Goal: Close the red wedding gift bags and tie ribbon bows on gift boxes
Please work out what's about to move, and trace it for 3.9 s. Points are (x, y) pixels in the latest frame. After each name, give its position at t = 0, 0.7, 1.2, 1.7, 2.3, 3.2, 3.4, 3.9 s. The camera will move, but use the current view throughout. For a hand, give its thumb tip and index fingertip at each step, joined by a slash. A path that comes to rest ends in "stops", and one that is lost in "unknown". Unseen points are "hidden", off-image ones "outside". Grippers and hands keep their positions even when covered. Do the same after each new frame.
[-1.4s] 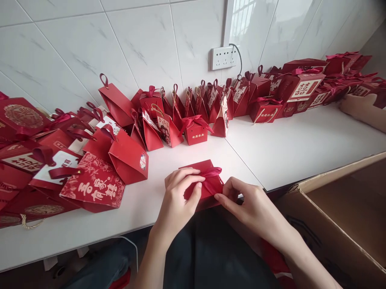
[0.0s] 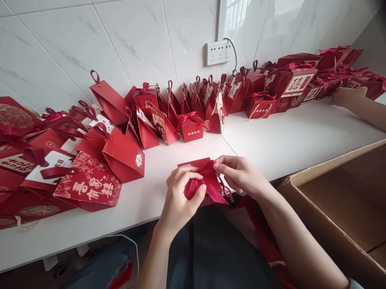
left hand: (201, 184)/(203, 181) (202, 184)/(202, 181) (202, 184)/(203, 180) (202, 183)/(204, 178) (203, 183)/(207, 173) (203, 185)/(210, 181) (193, 186)/(203, 186) (179, 168)/(168, 188)
right hand: (210, 165)/(217, 174) (216, 157)/(227, 171) (204, 164)/(213, 177) (198, 167)/(198, 172) (205, 165)/(207, 171) (205, 164)/(216, 173) (210, 171)/(218, 172) (212, 152)/(225, 174)

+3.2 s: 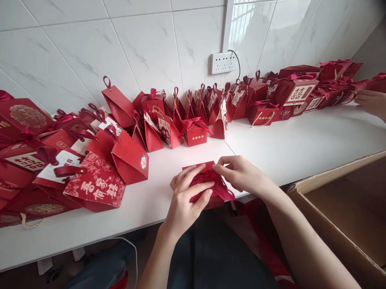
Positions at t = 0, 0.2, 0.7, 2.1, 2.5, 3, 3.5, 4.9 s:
left hand: (208, 188)/(215, 184) (199, 188)/(208, 189) (185, 170)/(173, 190) (184, 175)/(180, 193) (188, 178)/(180, 196) (187, 178)/(180, 194) (187, 175)/(183, 189) (226, 209)/(230, 216)
right hand: (210, 167)/(221, 177) (215, 174)/(223, 176) (218, 156)/(230, 178) (217, 167)/(225, 179) (214, 187)/(222, 180) (230, 200)/(224, 174) (217, 199)/(212, 162) (219, 217)/(238, 154)

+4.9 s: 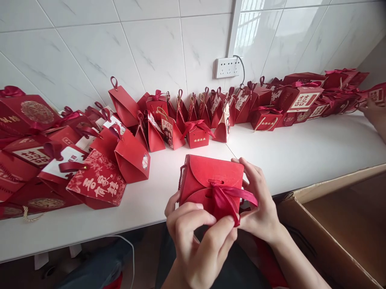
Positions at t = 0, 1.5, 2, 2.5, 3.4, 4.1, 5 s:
red gift box with ribbon bow and round gold emblem: (211, 189) (216, 186) (205, 182) (205, 199) (274, 244) (314, 253) outside
left hand: (226, 213)/(229, 220) (173, 178)/(171, 185) unknown
right hand: (218, 220)/(240, 159) (220, 212)/(246, 157) (236, 172)/(209, 180) (237, 184)/(194, 209) unknown

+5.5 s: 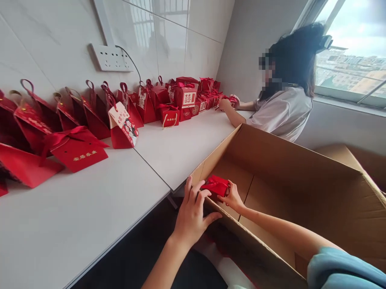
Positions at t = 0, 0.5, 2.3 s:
left hand: (220, 212)/(210, 194) (218, 214)/(208, 196) (123, 280)/(101, 243)

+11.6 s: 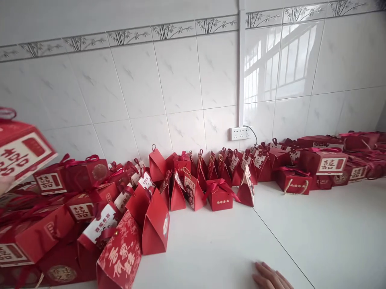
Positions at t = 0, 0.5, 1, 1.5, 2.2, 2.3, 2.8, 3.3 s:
red gift box with ribbon bow and cream double-happiness label: (149, 195) (210, 195) (209, 223) (208, 223) (207, 217) (206, 218) stops

